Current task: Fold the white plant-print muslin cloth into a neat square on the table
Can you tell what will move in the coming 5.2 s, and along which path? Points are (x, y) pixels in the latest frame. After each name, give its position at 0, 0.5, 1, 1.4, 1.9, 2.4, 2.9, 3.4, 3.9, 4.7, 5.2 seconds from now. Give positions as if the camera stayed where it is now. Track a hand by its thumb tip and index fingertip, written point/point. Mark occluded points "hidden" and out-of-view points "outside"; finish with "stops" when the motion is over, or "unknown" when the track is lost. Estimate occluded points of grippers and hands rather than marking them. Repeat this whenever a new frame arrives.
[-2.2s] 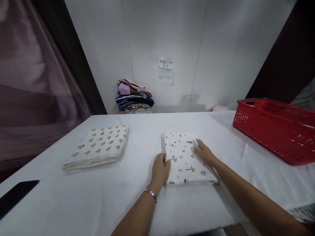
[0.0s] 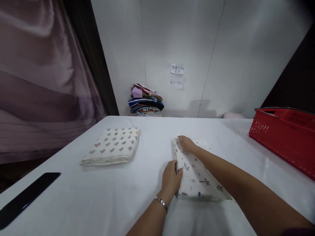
white plant-print muslin cloth: (197, 167) (197, 168) (197, 167) (197, 167) (197, 167) (197, 167) (197, 167) (197, 167) (197, 167) (202, 166) (211, 164)
left hand: (180, 169)/(178, 162) (180, 169)/(179, 163) (180, 169)/(179, 162) (180, 169)/(179, 162) (180, 169)/(179, 162) (180, 169)/(179, 162) (180, 169)/(179, 163) (180, 168)/(179, 162) (180, 168)/(178, 162) (185, 170)/(181, 164) (182, 162)/(182, 159)
right hand: (180, 142)/(176, 139) (177, 142)/(175, 140) (177, 141)/(174, 139) (176, 141)/(173, 140) (177, 141)/(174, 139) (177, 140)/(174, 139) (176, 140)/(173, 140) (176, 142)/(173, 140) (175, 146)/(174, 141) (215, 161)/(216, 149) (214, 167)/(209, 159)

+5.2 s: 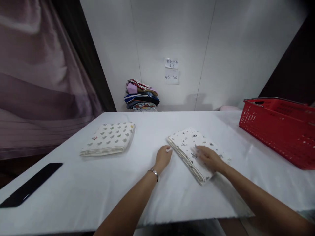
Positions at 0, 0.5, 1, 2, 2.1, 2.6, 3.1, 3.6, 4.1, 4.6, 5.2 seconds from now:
left hand: (171, 151)/(171, 148) (168, 137)/(169, 137) (170, 137)/(170, 138) (170, 138)/(171, 139) (169, 139)/(170, 140) (168, 142)/(171, 140) (168, 146)/(173, 147) (169, 146)/(173, 148) (167, 147)/(172, 147) (166, 148)/(171, 146) (176, 157)/(177, 154)
right hand: (199, 153)/(195, 147) (189, 161)/(186, 159) (187, 157)/(184, 157) (190, 164)/(185, 159) (192, 165)/(186, 161) (192, 170)/(187, 164) (190, 167)/(187, 164) (191, 166)/(187, 165) (190, 169)/(187, 164) (203, 180)/(191, 169) (224, 179)/(213, 166)

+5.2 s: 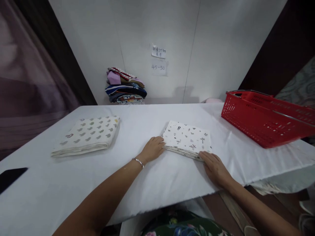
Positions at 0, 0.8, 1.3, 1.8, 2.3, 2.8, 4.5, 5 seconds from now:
white plant-print muslin cloth: (187, 138) (187, 138) (187, 138) (187, 142) (185, 143) stops
left hand: (165, 148)/(166, 145) (174, 153)/(178, 145) (163, 137)/(162, 135) (165, 148)/(161, 143) (164, 148)/(161, 147) (165, 149)/(162, 148) (165, 150)/(163, 143) (165, 149)/(164, 145)
right hand: (207, 164)/(198, 153) (200, 165)/(191, 154) (199, 164)/(192, 153) (196, 149)/(191, 145) (169, 129)/(165, 127) (169, 129)/(164, 130) (168, 135)/(165, 135) (169, 133)/(164, 134)

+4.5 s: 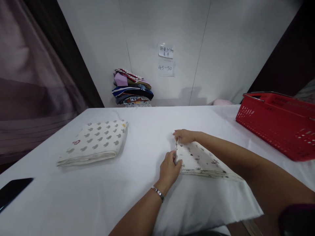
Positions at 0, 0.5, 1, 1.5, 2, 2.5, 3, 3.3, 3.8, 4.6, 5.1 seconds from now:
white plant-print muslin cloth: (200, 155) (201, 156) (200, 155) (200, 155) (201, 152) (203, 152) (203, 152) (203, 154) (179, 147) (178, 150) (179, 151)
left hand: (179, 161)/(177, 153) (179, 161)/(178, 155) (179, 161)/(177, 163) (177, 161)/(176, 161) (177, 159)/(178, 153) (178, 159)/(178, 154) (179, 153)/(173, 148) (179, 153)/(172, 148) (158, 150)/(151, 143) (155, 154)/(149, 148) (156, 157)/(149, 150)
right hand: (181, 143)/(177, 143) (182, 141)/(177, 141) (180, 142)/(173, 141) (178, 141)/(171, 134) (177, 141)/(172, 132) (211, 147)/(208, 141) (225, 152)/(229, 145) (224, 152)/(226, 144) (201, 142)/(203, 133) (208, 156)/(207, 147) (210, 160)/(207, 147)

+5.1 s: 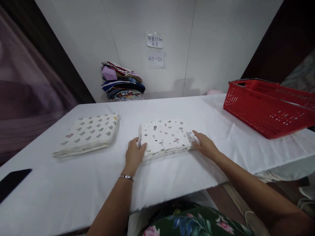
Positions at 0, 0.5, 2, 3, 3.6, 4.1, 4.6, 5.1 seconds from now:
white plant-print muslin cloth: (165, 137) (166, 136) (166, 137) (166, 136) (166, 136) (165, 135) (167, 132) (181, 152)
left hand: (145, 143)/(138, 138) (151, 154)/(152, 152) (142, 149)/(139, 142) (137, 154)/(147, 150) (139, 162)/(149, 148) (162, 155)/(164, 140) (146, 150)/(151, 137) (149, 137)/(150, 128)
right hand: (193, 142)/(191, 132) (185, 148)/(180, 145) (190, 140)/(189, 133) (196, 145)/(187, 142) (194, 144)/(187, 138) (194, 137)/(187, 132) (195, 129)/(192, 120) (193, 108)/(192, 101)

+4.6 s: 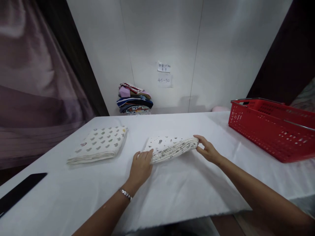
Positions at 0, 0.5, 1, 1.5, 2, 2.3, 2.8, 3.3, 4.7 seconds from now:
white plant-print muslin cloth: (170, 147) (182, 168) (174, 167) stops
left hand: (149, 163)/(155, 150) (153, 150)/(154, 142) (151, 149)/(150, 147) (151, 154)/(148, 148) (150, 154)/(149, 150) (150, 155)/(149, 153) (151, 154)/(146, 154) (148, 151)/(145, 154) (161, 160)/(160, 151)
right hand: (197, 146)/(194, 136) (194, 125)/(194, 118) (183, 137)/(185, 137) (183, 138)/(185, 139) (183, 138)/(185, 140) (183, 138)/(185, 140) (182, 137)/(184, 140) (182, 138)/(185, 141) (168, 149)/(168, 140)

